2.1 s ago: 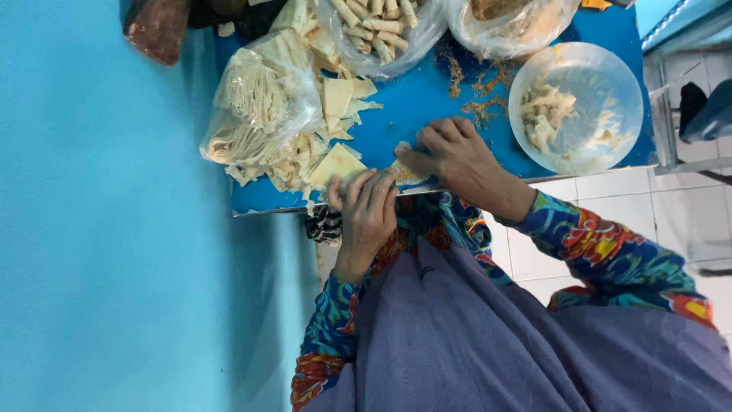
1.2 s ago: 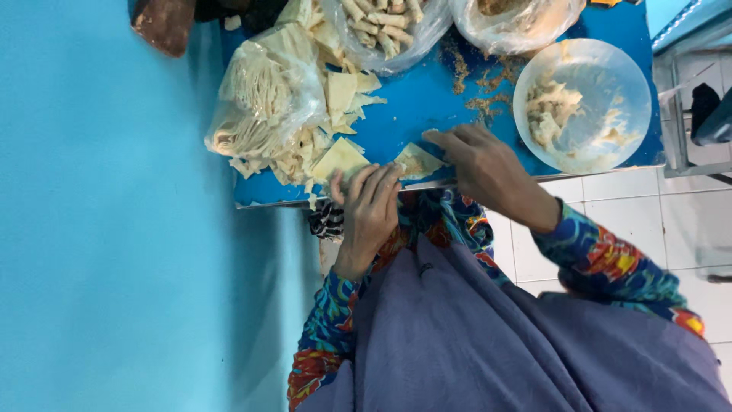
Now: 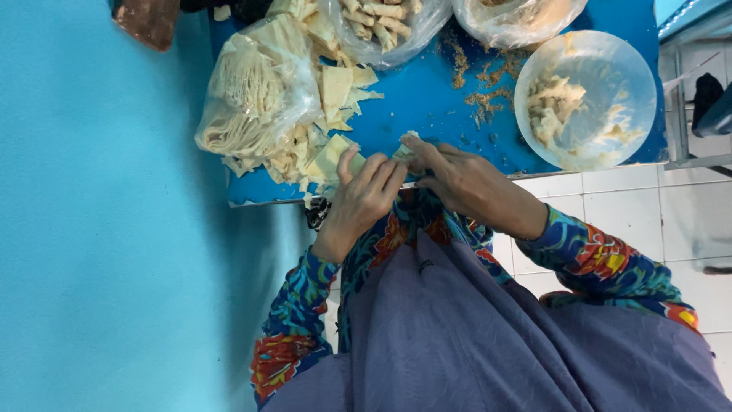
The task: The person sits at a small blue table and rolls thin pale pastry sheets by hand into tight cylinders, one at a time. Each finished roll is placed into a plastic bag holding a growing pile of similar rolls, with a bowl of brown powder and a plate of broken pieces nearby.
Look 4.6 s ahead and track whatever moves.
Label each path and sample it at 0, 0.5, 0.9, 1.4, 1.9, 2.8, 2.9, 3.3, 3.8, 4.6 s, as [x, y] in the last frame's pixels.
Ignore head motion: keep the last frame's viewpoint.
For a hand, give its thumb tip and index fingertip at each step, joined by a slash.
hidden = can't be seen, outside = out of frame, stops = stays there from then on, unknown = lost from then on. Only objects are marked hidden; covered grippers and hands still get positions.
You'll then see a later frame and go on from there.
pale pastry sheet for rolling: [405, 158] [406, 153] [409, 153] [411, 150] [408, 148] [412, 132] [414, 131] [411, 134] [424, 139] hidden
stack of pale pastry sheets: [333, 160] [333, 160] [333, 160] [333, 160] [333, 160] [333, 160] [333, 160] [366, 157] [370, 158] [372, 157]
left hand: [394, 173]/[401, 165] [401, 161]/[403, 155] [401, 161]/[403, 156] [406, 152]/[397, 154] [397, 161]/[400, 151] [420, 147]/[399, 108] [414, 149]/[388, 106] [386, 158]/[367, 129] [385, 151]/[376, 129] [387, 151]/[379, 131]
right hand: [421, 187]/[408, 136] [419, 163]/[400, 124] [433, 172]/[412, 128] [414, 165]/[404, 111] [431, 156]/[417, 130] [439, 152]/[417, 104] [451, 149]/[428, 86] [442, 148]/[411, 105] [442, 143]/[418, 88] [439, 46]/outside

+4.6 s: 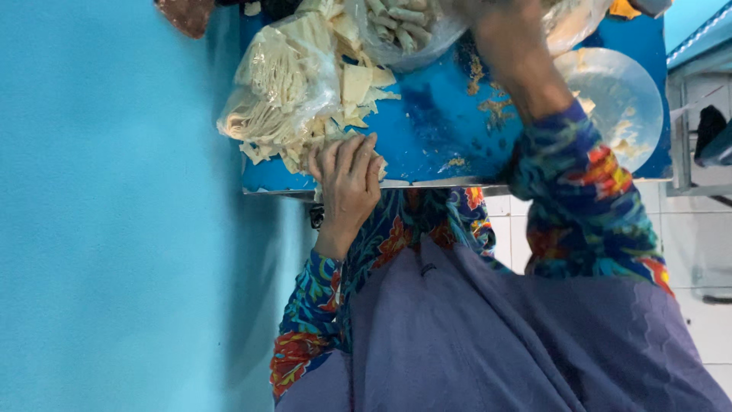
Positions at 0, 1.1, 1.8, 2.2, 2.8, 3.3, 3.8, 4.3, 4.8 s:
pale pastry sheet for rolling: hidden [353, 152] [353, 151] [429, 94] [431, 168] [433, 143] [433, 144] [439, 144] [430, 158]
stack of pale pastry sheets: [364, 162] [349, 165] [350, 163] [359, 162] [349, 160] stops
left hand: [380, 158]/[373, 137] [349, 173]/[339, 169] [368, 181]/[365, 174] [368, 176]/[364, 166] [425, 179]/[416, 161] [426, 151]/[418, 125] [413, 142]/[417, 130] [296, 166]/[298, 161] [419, 194]/[411, 168]
right hand: [439, 55]/outside [367, 163]/[352, 117] [373, 154]/[371, 111] [456, 113]/[464, 78] [444, 186]/[430, 137] [446, 137]/[448, 83] [445, 140]/[446, 87] [448, 145]/[442, 88] [459, 158]/[426, 126]

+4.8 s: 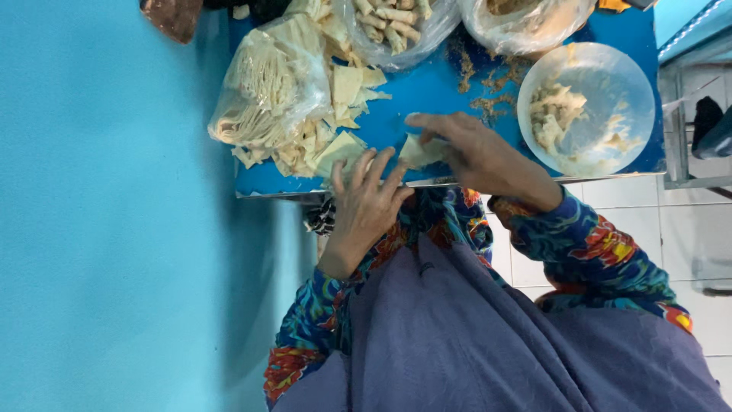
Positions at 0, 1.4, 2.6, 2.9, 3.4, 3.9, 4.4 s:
pale pastry sheet for rolling: [421, 152] [411, 165] [408, 167] stops
left hand: [411, 189]/[403, 163] [395, 186]/[392, 177] stops
right hand: [450, 152]/[416, 120] [446, 152]/[412, 142] [424, 144]/[393, 135] [424, 145]/[401, 136] [418, 162]/[393, 147] [427, 158]/[396, 147] [439, 171]/[395, 170]

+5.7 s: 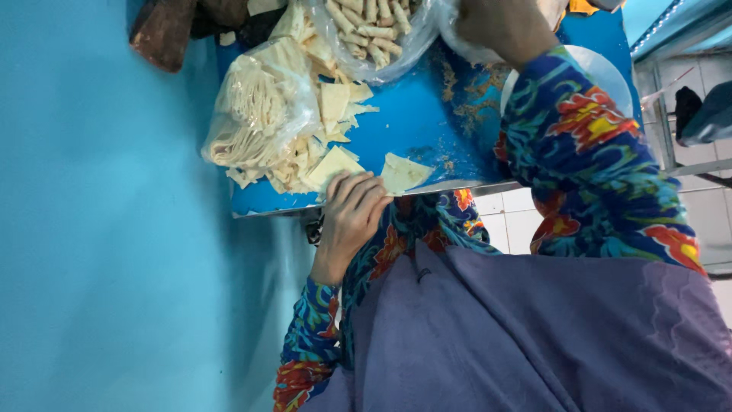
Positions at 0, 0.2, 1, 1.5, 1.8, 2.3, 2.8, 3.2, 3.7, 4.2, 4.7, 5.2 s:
pale pastry sheet for rolling: [404, 175] [402, 175] [403, 175] [403, 173] [399, 171] [394, 167] [396, 166] [394, 166] [393, 164] [396, 171] [392, 173] [388, 163]
stack of pale pastry sheets: [334, 169] [334, 169] [334, 169] [334, 169] [334, 169] [334, 169] [334, 169] [334, 169] [334, 169] [334, 169] [334, 169] [357, 180]
left hand: [390, 197]/[382, 191] [389, 201]/[383, 194] [382, 197]/[387, 193] [405, 204]/[403, 190] [404, 203]/[401, 186] [396, 183]/[399, 175] [402, 179]/[401, 177] [396, 176]/[392, 170] [398, 177]/[392, 175] [388, 190]/[393, 174] [398, 179]/[382, 155] [348, 153]/[337, 128]

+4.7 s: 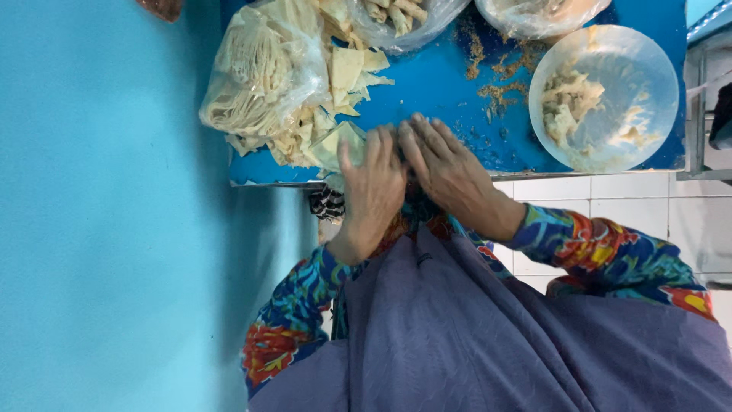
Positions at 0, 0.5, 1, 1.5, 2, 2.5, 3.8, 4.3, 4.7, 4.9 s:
stack of pale pastry sheets: [339, 148] [360, 157] [360, 149] [335, 146] [332, 149] [331, 149] [335, 136] stops
triangular pale pastry sheet: hidden hidden hidden hidden hidden [336, 137] [401, 130] [404, 123] [419, 130] [418, 128]
small pale pastry piece: hidden hidden hidden hidden hidden hidden hidden hidden [416, 106] [432, 66]
left hand: [404, 158]/[390, 131] [354, 126]/[344, 98] [342, 123]/[336, 99] [305, 134]/[297, 115] [308, 133]/[303, 121] [303, 132]/[305, 116] [389, 155]/[386, 148] [408, 162]/[405, 142] stops
right hand: [421, 166]/[402, 125] [419, 149]/[391, 109] [443, 35]/outside [351, 176]/[334, 130] [338, 173]/[333, 133] [345, 145]/[342, 117] [411, 139]/[407, 106] [418, 125]/[416, 98] [434, 95]/[447, 66] [450, 76]/[469, 46]

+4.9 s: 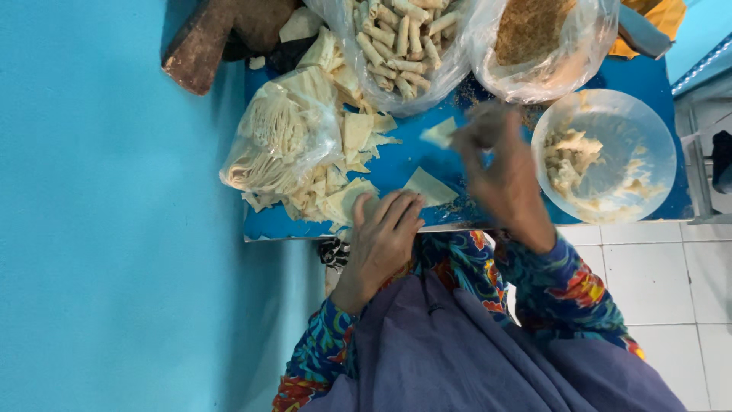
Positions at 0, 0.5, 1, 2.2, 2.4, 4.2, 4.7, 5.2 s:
small pale pastry piece: [440, 134] [429, 202] stops
left hand: [420, 221]/[420, 200] [407, 217]/[414, 206] [401, 221]/[412, 207] [408, 219]/[412, 210] [409, 219]/[413, 209] [414, 218]/[413, 211] stops
right hand: [458, 143]/[476, 117] [460, 199]/[464, 167] [584, 239]/[578, 195] [452, 204]/[417, 183] [455, 195]/[432, 172] unknown

